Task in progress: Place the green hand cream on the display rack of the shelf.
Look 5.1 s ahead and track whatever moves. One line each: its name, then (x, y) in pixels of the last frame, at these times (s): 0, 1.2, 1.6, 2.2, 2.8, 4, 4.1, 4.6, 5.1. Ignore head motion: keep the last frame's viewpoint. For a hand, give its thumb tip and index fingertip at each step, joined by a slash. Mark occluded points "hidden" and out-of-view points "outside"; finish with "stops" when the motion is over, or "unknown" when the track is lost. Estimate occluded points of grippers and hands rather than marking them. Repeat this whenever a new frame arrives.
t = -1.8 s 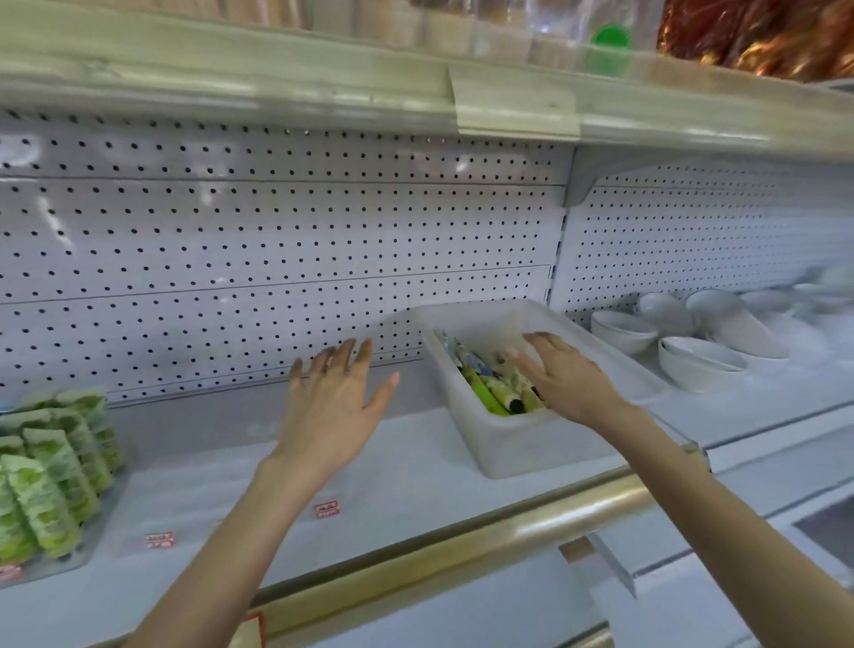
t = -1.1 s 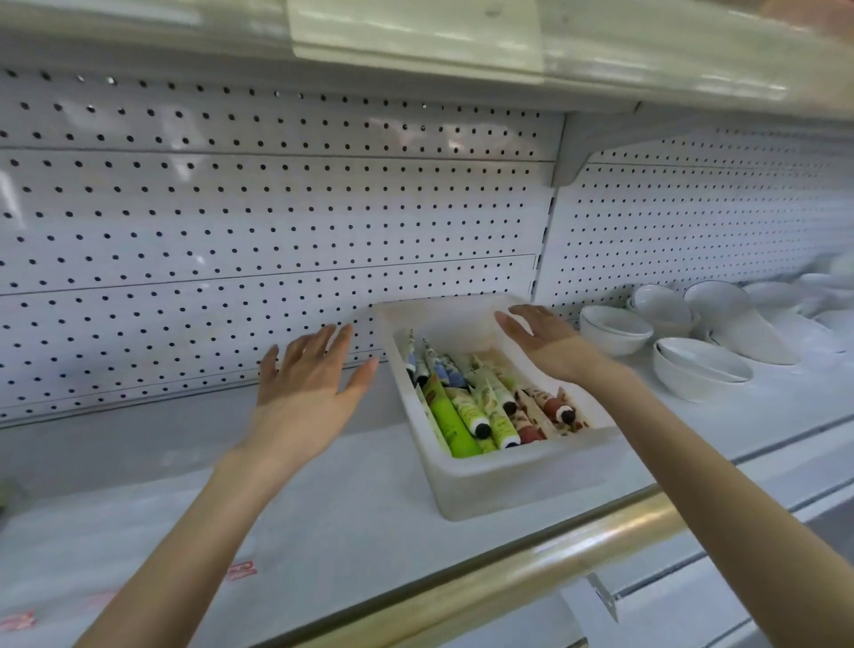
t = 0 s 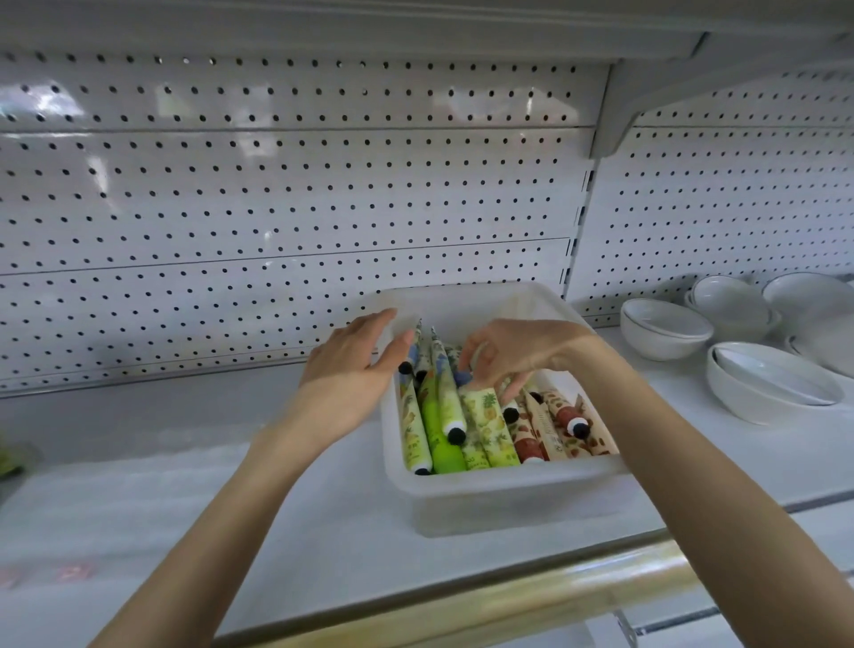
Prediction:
yellow-green pineapple hand cream tube: (488, 425) (364, 321) (332, 337) (261, 349) (111, 422) outside outside hidden outside
yellow-green pineapple hand cream tube: (448, 398) (448, 398) (417, 401) (380, 333) (266, 413) outside outside outside outside
left hand: (408, 329)/(399, 298) (380, 326)/(386, 319) (350, 340)/(357, 334) (296, 349)/(297, 335) (185, 403)/(189, 390) outside outside outside outside
right hand: (466, 388)/(455, 370) (428, 376)/(433, 357) (412, 402)/(408, 367) (375, 316)/(353, 308) (266, 374)/(249, 385) outside outside outside outside

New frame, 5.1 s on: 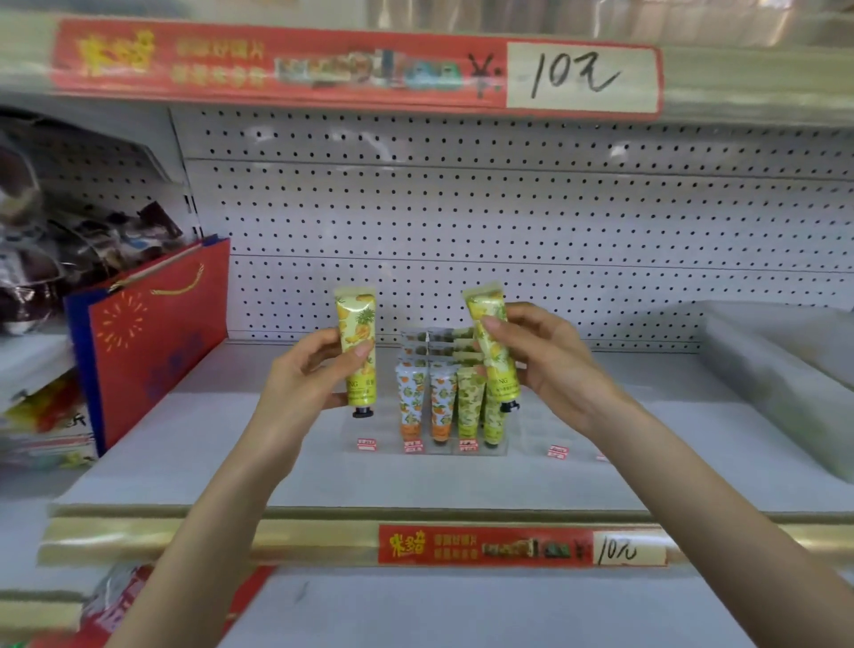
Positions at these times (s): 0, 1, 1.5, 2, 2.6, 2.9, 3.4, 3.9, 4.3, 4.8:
yellow-green pineapple hand cream tube: (358, 351) (347, 333) (354, 350) (357, 352) (357, 353) (356, 353) (368, 357) stops
yellow-green pineapple hand cream tube: (494, 347) (375, 309) (380, 344) (384, 354) stops
left hand: (368, 346)/(368, 340) (365, 341)/(358, 331) (371, 361)/(365, 350) (372, 362)/(369, 350) (372, 362)/(368, 351) (371, 353)/(363, 344) (370, 322)/(337, 287) (458, 377)/(420, 343) (513, 429)/(473, 390) (646, 423)/(582, 371)
right hand: (481, 326)/(485, 324) (371, 299)/(378, 286) (374, 332)/(380, 320) (379, 345)/(384, 331) (381, 340)/(386, 329) (381, 311)/(387, 315) (472, 316)/(481, 276) (562, 382)/(582, 334) (637, 452)/(650, 387) (748, 442)/(770, 385)

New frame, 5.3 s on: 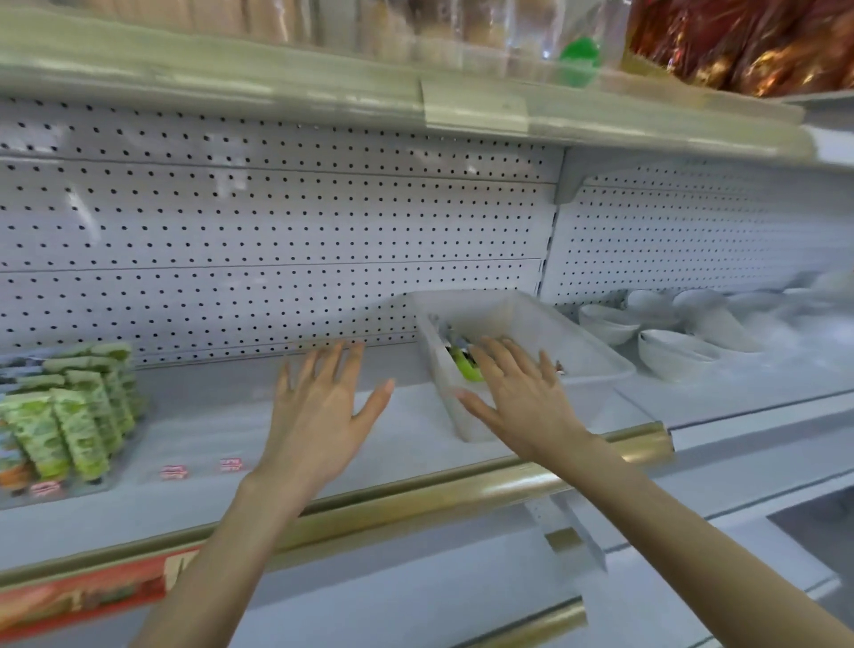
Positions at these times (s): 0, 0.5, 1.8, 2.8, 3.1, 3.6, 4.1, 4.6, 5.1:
yellow-green pineapple hand cream tube: hidden (492, 373) (495, 363) (432, 301) (418, 319) (417, 334) (416, 333) (416, 338) (402, 338)
left hand: (388, 383)/(357, 341) (450, 341)/(420, 311) (464, 317)/(440, 306) (428, 319)/(425, 316) (415, 338)/(413, 334) (418, 350)/(409, 349) (417, 349)/(408, 347) (420, 353)/(412, 345) (409, 358)/(404, 343)
right hand: (456, 386)/(471, 346) (506, 340)/(507, 329) (477, 362)/(465, 347) (445, 326)/(440, 323) (449, 348)/(434, 345) (450, 352)/(434, 348) (454, 362)/(442, 347) (466, 363)/(442, 359) (476, 373)/(456, 360)

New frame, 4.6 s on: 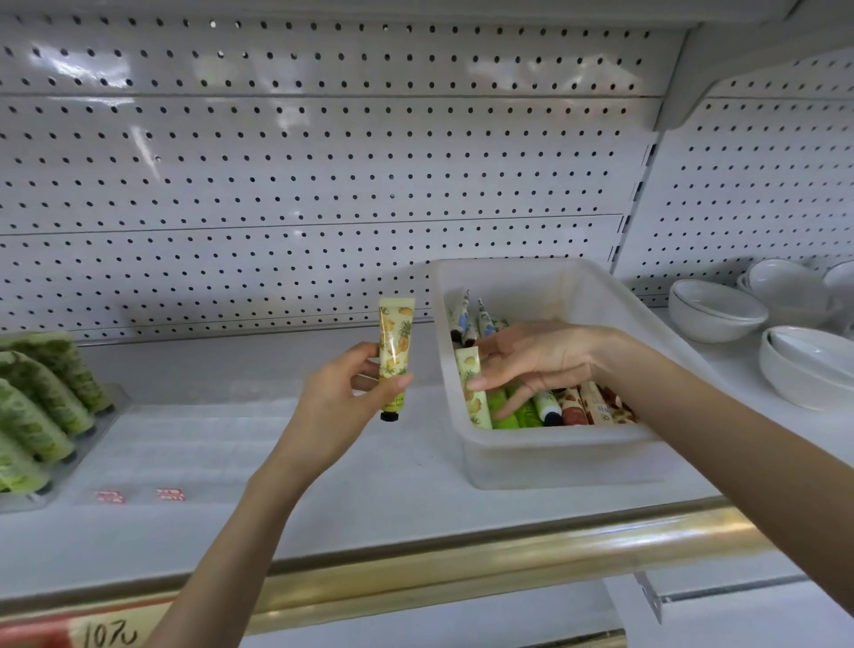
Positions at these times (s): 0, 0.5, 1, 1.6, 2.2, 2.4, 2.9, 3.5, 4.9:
yellow-green pineapple hand cream tube: (394, 358) (374, 363) (363, 390) (203, 450) outside outside outside outside outside
yellow-green pineapple hand cream tube: (474, 387) (478, 392) (495, 302) (331, 459) outside outside outside outside outside
left hand: (410, 369)/(402, 354) (390, 380)/(383, 358) (379, 403)/(382, 382) (220, 471)/(218, 420) outside outside outside outside outside
right hand: (476, 390)/(448, 373) (490, 405)/(463, 380) (504, 280)/(502, 273) (339, 422)/(331, 389) outside outside outside outside outside

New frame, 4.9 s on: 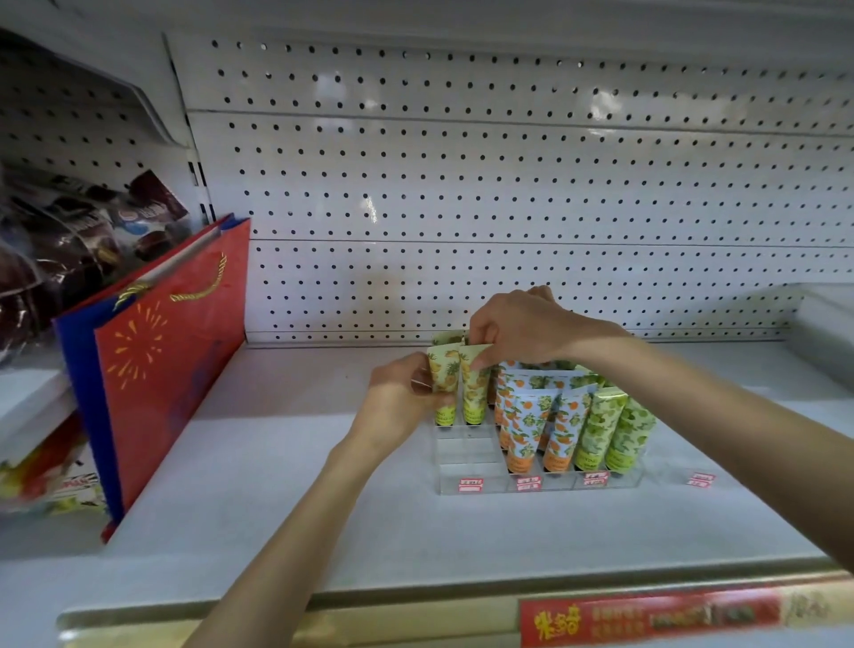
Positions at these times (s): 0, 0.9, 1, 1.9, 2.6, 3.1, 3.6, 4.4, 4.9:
left hand: (451, 401)/(445, 378) (430, 342)/(421, 330) (437, 317)/(427, 302) (815, 396)/(694, 331) outside/(847, 369) outside outside outside outside
right hand: (463, 364)/(474, 349) (529, 292)/(527, 297) (560, 275)/(549, 272) outside/(847, 318) outside outside outside outside outside

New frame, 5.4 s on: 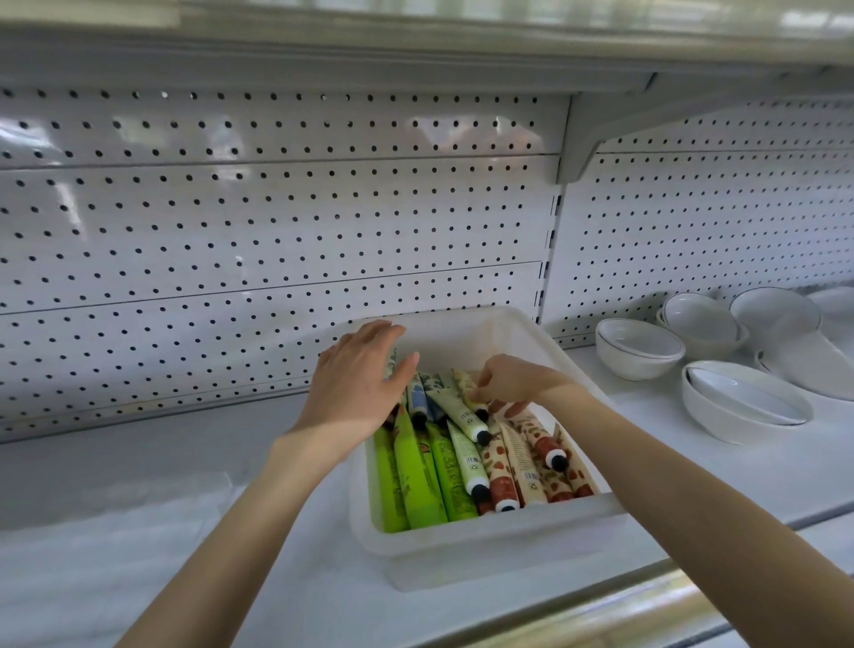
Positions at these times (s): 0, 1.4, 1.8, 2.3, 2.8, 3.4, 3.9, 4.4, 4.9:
yellow-green pineapple hand cream tube: (471, 391) (404, 333) (385, 346) (369, 352) (286, 394) (46, 511) outside outside hidden
yellow-green pineapple hand cream tube: hidden (481, 400) (475, 396) (448, 347) (390, 354) (230, 454) outside outside outside
left hand: (415, 348)/(404, 319) (411, 321)/(415, 316) (393, 332)/(397, 325) (378, 337)/(382, 329) (294, 364)/(291, 358) (88, 453)/(108, 435) outside outside outside
right hand: (466, 390)/(477, 395) (478, 397)/(483, 377) (481, 419)/(480, 392) (452, 362)/(437, 347) (366, 356)/(355, 353) (204, 431)/(193, 439) outside outside outside

